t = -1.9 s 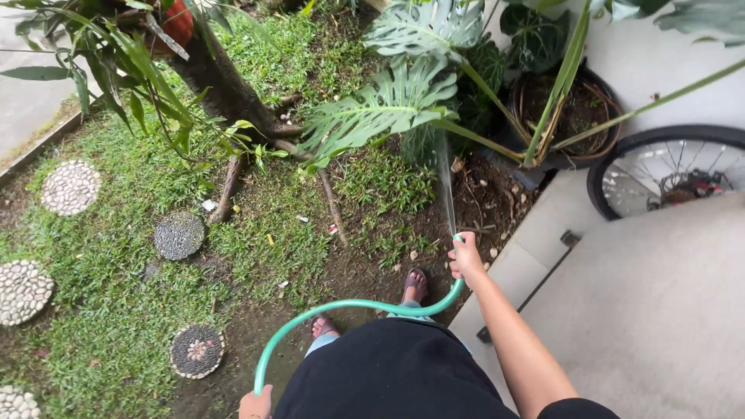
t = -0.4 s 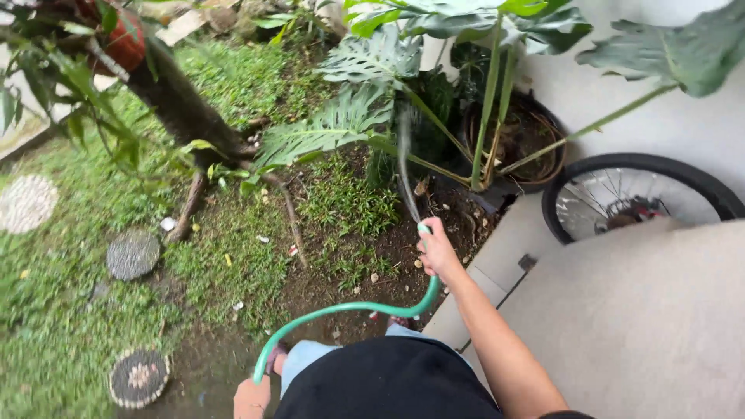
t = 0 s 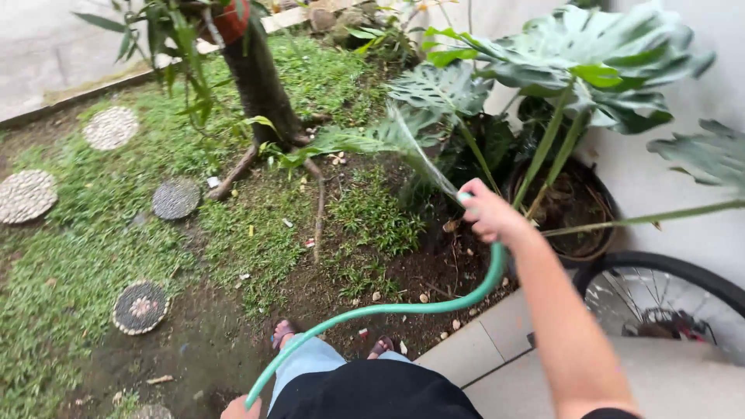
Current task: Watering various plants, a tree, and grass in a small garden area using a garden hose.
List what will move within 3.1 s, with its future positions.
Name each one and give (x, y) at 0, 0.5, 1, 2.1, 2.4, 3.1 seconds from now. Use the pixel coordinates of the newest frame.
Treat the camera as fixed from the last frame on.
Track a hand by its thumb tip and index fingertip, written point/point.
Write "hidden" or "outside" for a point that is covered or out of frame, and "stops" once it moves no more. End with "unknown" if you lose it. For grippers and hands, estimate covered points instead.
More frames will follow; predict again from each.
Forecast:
green garden hose: (384, 308) (362, 271) (346, 232) (367, 268) (407, 278) (538, 290)
left hand: (261, 396)/(259, 406) (261, 367)/(264, 378) (229, 312)/(228, 323) (231, 296)/(225, 306) (244, 299)/(241, 308) (302, 313)/(304, 324)
right hand: (460, 197)/(458, 201) (425, 136)/(421, 141) (435, 107)/(430, 114) (502, 187)/(499, 184) (563, 188)/(563, 185) outside/(742, 124)

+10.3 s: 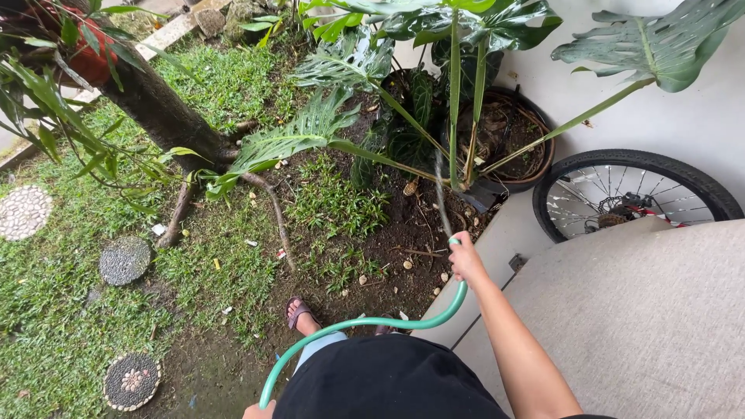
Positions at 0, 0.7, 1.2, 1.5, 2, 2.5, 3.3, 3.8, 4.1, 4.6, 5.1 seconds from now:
green garden hose: (370, 321) (364, 328) (350, 340) (338, 349) (291, 389) outside outside outside outside outside outside
right hand: (453, 241)/(450, 244) (459, 268)/(450, 267) (438, 269)/(431, 271) (401, 257)/(398, 260) (335, 280)/(333, 283) (223, 331)/(220, 334) (11, 269)/outside outside outside outside outside

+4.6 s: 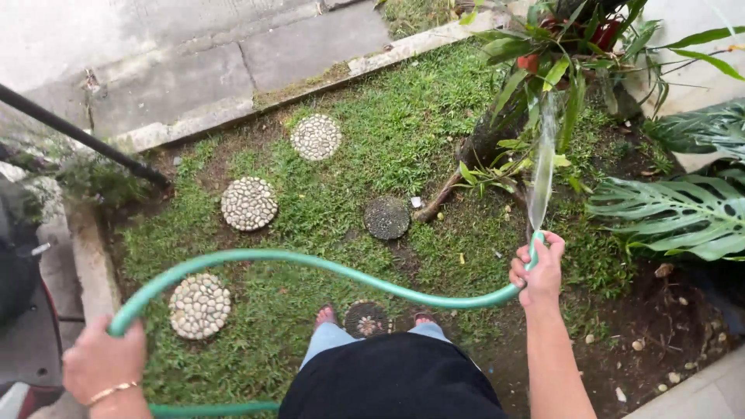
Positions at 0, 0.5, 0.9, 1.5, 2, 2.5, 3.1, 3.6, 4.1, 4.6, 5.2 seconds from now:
green garden hose: (332, 267) (334, 277) (342, 294) (310, 321) (286, 360) outside outside outside outside outside outside
left hand: (133, 323)/(120, 326) (211, 290)/(211, 305) (244, 358)/(237, 370) (212, 352)/(209, 364) outside outside outside outside outside outside outside
right hand: (536, 240)/(538, 238) (493, 256)/(489, 255) (461, 264)/(457, 261) (423, 302)/(424, 299) (373, 304)/(372, 301) (381, 340)/(379, 336) (298, 411)/(296, 406) outside outside outside outside

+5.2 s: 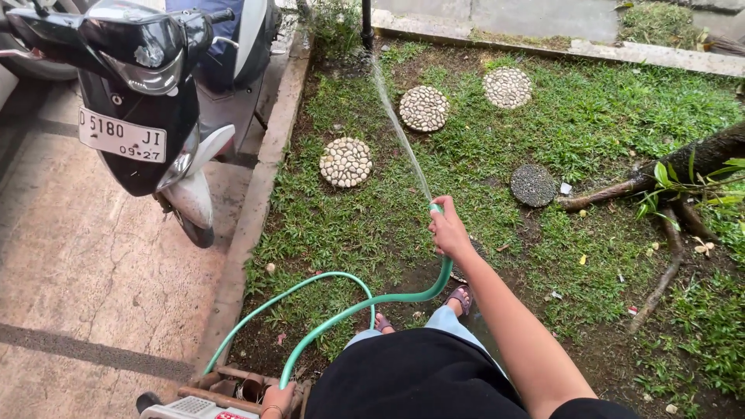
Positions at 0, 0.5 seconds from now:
green garden hose: (378, 299) (413, 290)
left hand: (296, 380)/(293, 395) (307, 366)/(302, 379)
right hand: (433, 208)/(429, 207) (530, 212)/(527, 210)

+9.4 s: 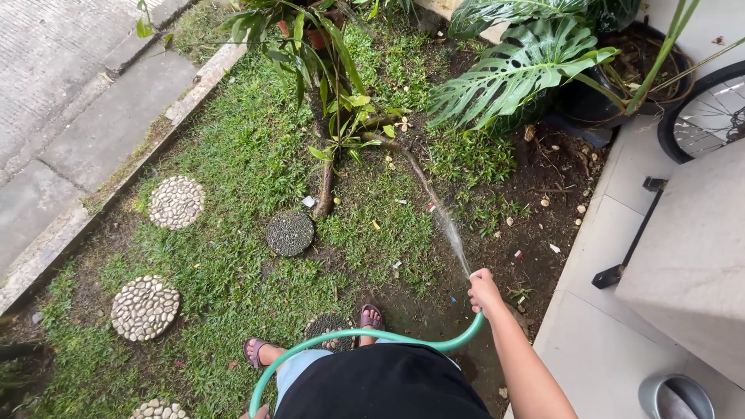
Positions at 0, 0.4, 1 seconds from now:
green garden hose: (370, 333) (362, 331) (354, 333)
right hand: (474, 276)/(471, 278) (439, 246)/(436, 249) (427, 249)/(425, 255)

